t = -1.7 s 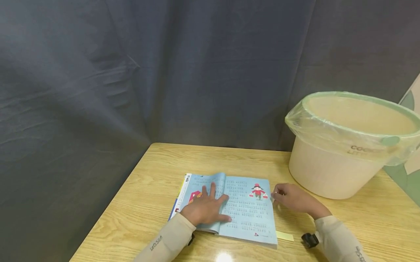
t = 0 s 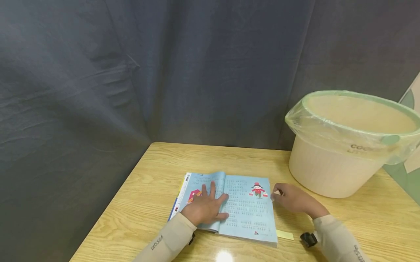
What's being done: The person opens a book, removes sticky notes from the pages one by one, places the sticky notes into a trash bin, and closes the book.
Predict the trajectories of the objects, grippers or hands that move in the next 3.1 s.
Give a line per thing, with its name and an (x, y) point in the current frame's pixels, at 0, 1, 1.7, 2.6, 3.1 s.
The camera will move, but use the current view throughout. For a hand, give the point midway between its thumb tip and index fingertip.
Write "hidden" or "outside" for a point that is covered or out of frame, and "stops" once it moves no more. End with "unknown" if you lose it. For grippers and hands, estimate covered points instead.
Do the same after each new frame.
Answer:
yellow sticky tab: (277, 193) (275, 184) (269, 179) (253, 178) hidden
left hand: (233, 206) (235, 206) (233, 198) (231, 185) unknown
right hand: (277, 198) (275, 188) (270, 181) (254, 182) unknown

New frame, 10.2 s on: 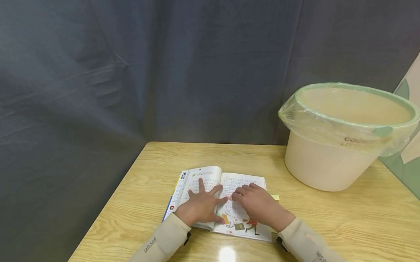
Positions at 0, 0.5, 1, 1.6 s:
right hand: (243, 203) (242, 193) (247, 196) unknown

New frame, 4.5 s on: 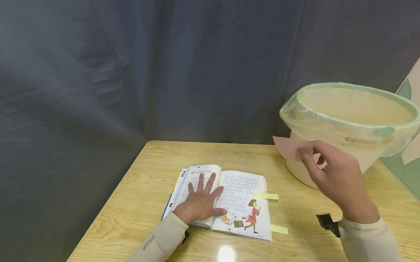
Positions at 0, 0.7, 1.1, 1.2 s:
pink square sticky note: (291, 148) (363, 119) (379, 102) (382, 99)
right hand: (308, 153) (383, 121) unknown

